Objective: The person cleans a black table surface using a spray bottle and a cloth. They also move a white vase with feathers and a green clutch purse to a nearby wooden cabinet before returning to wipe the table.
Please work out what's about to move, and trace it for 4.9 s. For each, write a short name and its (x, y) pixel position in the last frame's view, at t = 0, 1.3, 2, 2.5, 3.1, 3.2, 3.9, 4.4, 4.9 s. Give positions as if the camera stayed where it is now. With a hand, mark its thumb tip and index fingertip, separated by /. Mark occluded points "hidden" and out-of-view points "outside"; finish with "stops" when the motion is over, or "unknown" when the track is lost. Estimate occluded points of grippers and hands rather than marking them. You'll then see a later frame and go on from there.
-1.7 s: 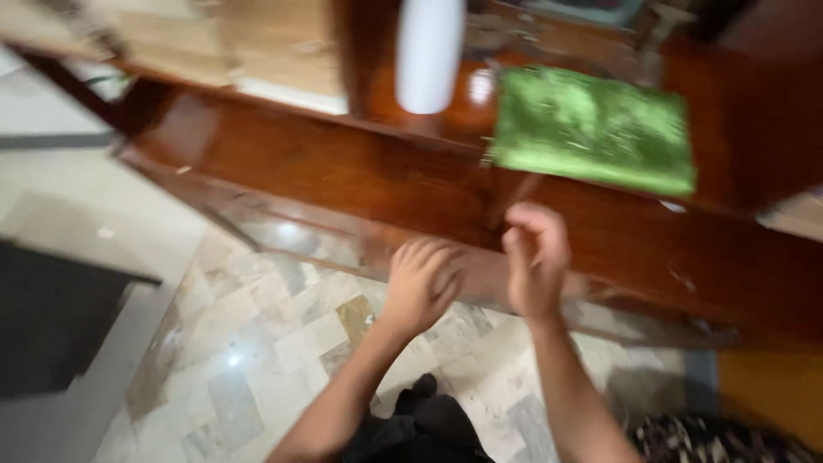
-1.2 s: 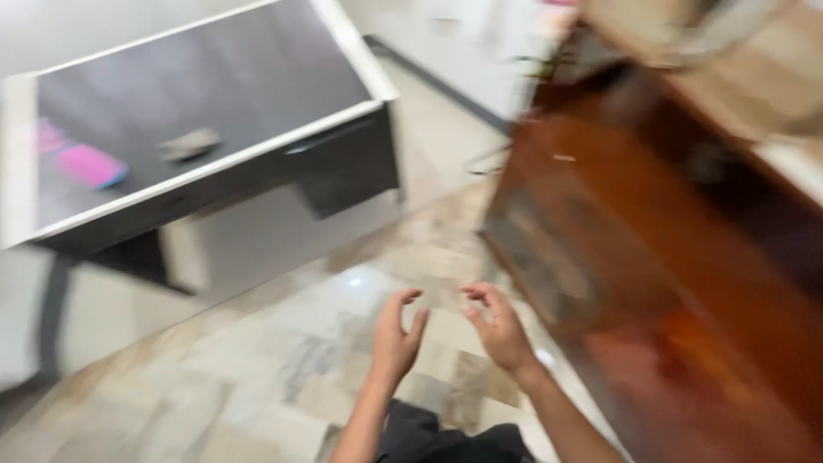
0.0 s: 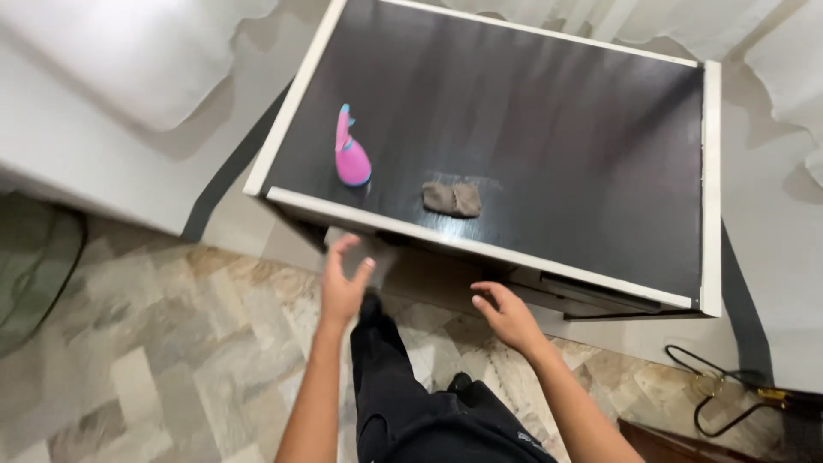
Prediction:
pink spray bottle: (351, 154) (393, 277) (384, 281) (377, 275) (344, 191) (343, 193) (349, 197) stops
gray-brown cleaning cloth: (451, 198) (451, 198) (492, 217) (509, 216) (470, 233) (470, 239) (475, 255) (470, 227) (474, 219)
left hand: (370, 261)/(355, 239) (409, 242)/(408, 240) (408, 252)/(400, 252) (400, 256)/(390, 252) (355, 171)/(345, 154) (357, 174)/(340, 152) (437, 279)/(446, 236) (456, 231)/(465, 219) (429, 262)/(452, 233)
right hand: (475, 302)/(472, 288) (464, 264)/(465, 249) (487, 232)/(505, 216) (504, 229)/(521, 212) (448, 253)/(457, 232) (454, 250)/(473, 228) (470, 280)/(473, 268) (497, 243)/(492, 227) (471, 256)/(474, 234)

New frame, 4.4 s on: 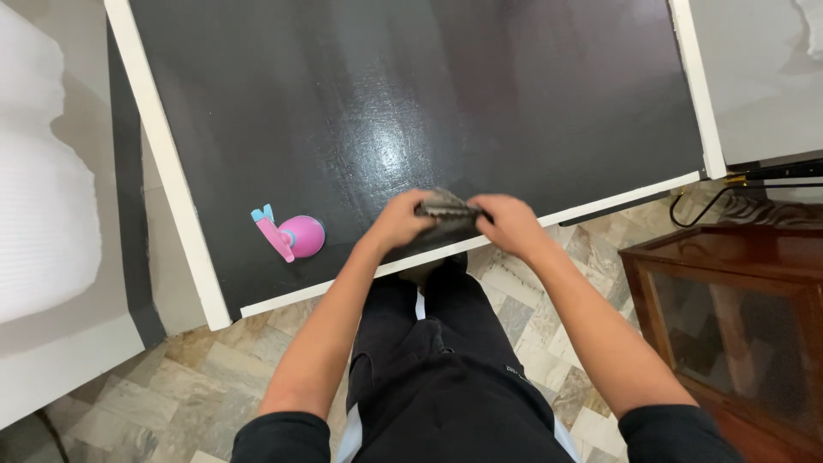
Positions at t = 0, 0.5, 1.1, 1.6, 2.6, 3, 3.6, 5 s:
gray-brown cleaning cloth: (447, 213) (448, 199) (452, 194) (454, 88) outside (416, 87) (426, 125) (438, 109)
left hand: (436, 224)/(440, 207) (419, 259)/(431, 221) (398, 131)/(387, 106) (326, 96)/(309, 85) (355, 111)/(340, 102) (396, 87)/(386, 73) (420, 176)/(420, 166) (403, 109)/(414, 98)
right hand: (481, 222)/(470, 207) (459, 238)/(454, 215) (430, 199)/(445, 163) (429, 92)/(442, 54) (402, 3)/outside (405, 124)/(404, 93) (413, 108)/(423, 98) (479, 112)/(487, 74)

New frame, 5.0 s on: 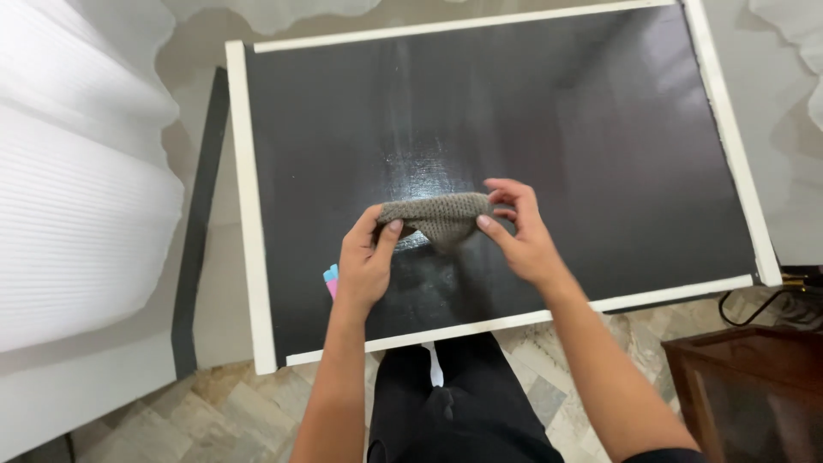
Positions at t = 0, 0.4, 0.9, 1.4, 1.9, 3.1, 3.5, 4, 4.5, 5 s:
gray-brown cleaning cloth: (437, 217) (424, 259) (403, 256) (434, 235) (446, 238) (446, 206) (428, 232) (433, 242) (426, 252) (436, 268)
left hand: (398, 222)/(410, 211) (431, 246)/(432, 235) (355, 253)/(359, 250) (318, 245)/(322, 237) (318, 228)/(325, 219) (347, 182)/(345, 179) (432, 237)/(427, 231) (432, 238)/(425, 233) (413, 253)/(417, 238) (364, 240)/(382, 227)
right hand: (480, 221)/(489, 184) (458, 236)/(446, 240) (460, 253)/(458, 222) (543, 236)/(550, 196) (561, 233)/(555, 227) (536, 179)/(535, 175) (427, 257)/(430, 227) (448, 250)/(446, 228) (444, 258)/(438, 212) (470, 269)/(479, 235)

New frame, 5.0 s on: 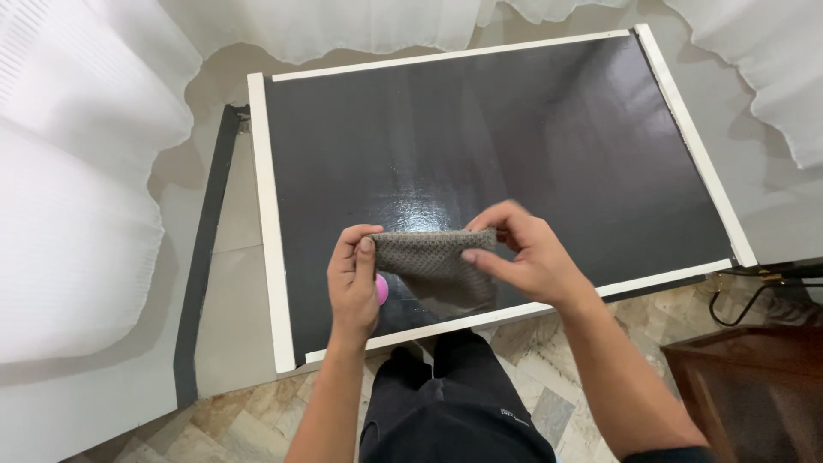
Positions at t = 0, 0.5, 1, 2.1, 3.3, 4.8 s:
gray-brown cleaning cloth: (435, 264) (455, 253) (430, 234) (453, 278) (431, 276) (420, 132)
left hand: (368, 241)/(384, 229) (466, 277)/(449, 198) (393, 190)/(407, 202) (441, 282)/(438, 266) (417, 340)/(424, 318) (407, 208)/(382, 190)
right hand: (465, 262)/(472, 232) (464, 260)/(468, 206) (478, 255)/(486, 248) (469, 278)/(468, 250) (461, 327)/(457, 305) (397, 154)/(403, 129)

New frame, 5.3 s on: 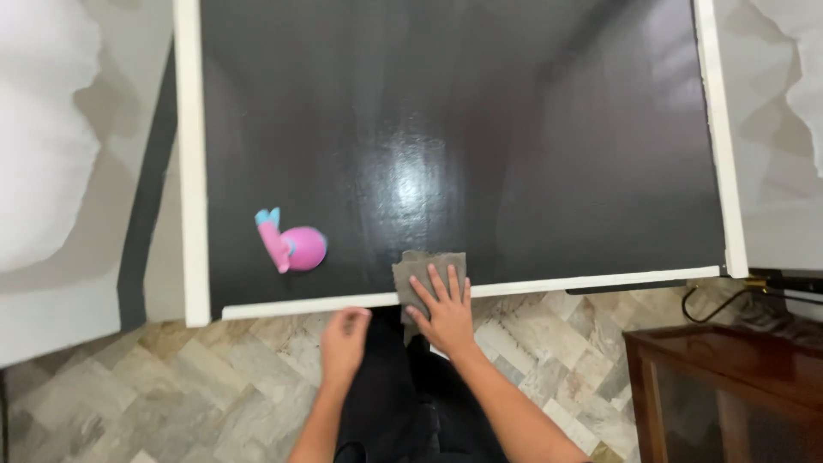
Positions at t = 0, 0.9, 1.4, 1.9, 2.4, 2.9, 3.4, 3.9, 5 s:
pink spray bottle: (296, 247) (337, 252) (338, 238) (346, 239) (358, 266) (356, 278) (355, 237) (358, 224) (367, 272)
gray-brown cleaning cloth: (430, 283) (429, 230) (431, 99) (412, 109) (446, 277) (441, 283) (453, 104) (408, 22) (427, 247)
left hand: (367, 315)/(365, 313) (355, 252)/(320, 214) (355, 233)/(343, 209) (362, 238)/(341, 208) (371, 269)/(346, 224) (369, 277)/(341, 236) (368, 231)/(341, 201) (372, 216)/(347, 192) (385, 270)/(359, 230)
right hand: (408, 310)/(409, 280) (391, 234)/(411, 203) (395, 106)/(413, 75) (379, 127)/(390, 93) (414, 289)/(424, 260) (408, 289)/(419, 260) (420, 107)/(436, 80) (373, 40)/(382, 8) (396, 258)/(403, 228)

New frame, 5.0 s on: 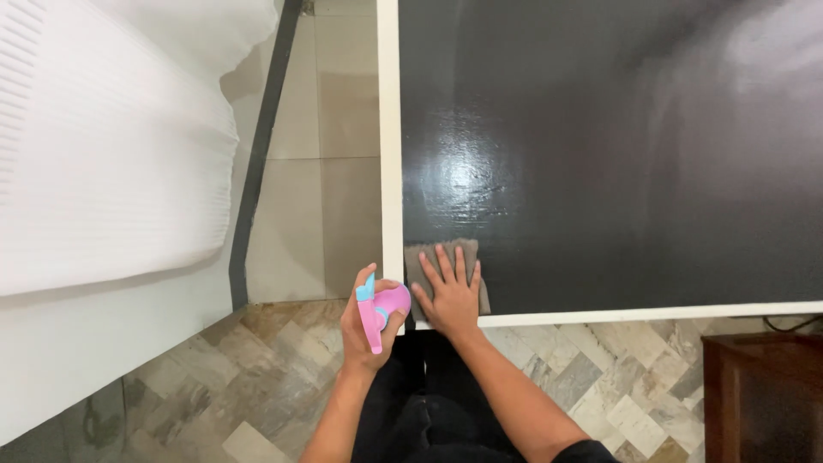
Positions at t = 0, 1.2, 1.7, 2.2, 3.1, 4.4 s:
pink spray bottle: (383, 309) (372, 314) (318, 424) (332, 400) (334, 332) (413, 445)
gray-brown cleaning cloth: (445, 275) (426, 114) (413, 326) (425, 296) (413, 4) outside
left hand: (402, 311)/(374, 268) (390, 325)/(375, 294) (337, 427)/(314, 371) (349, 408)/(332, 351) (353, 339)/(322, 300) (428, 418)/(422, 381)
right hand: (413, 287)/(420, 256) (393, 124)/(399, 100) (383, 345)/(391, 316) (395, 298)/(403, 270) (376, 2)/outside outside

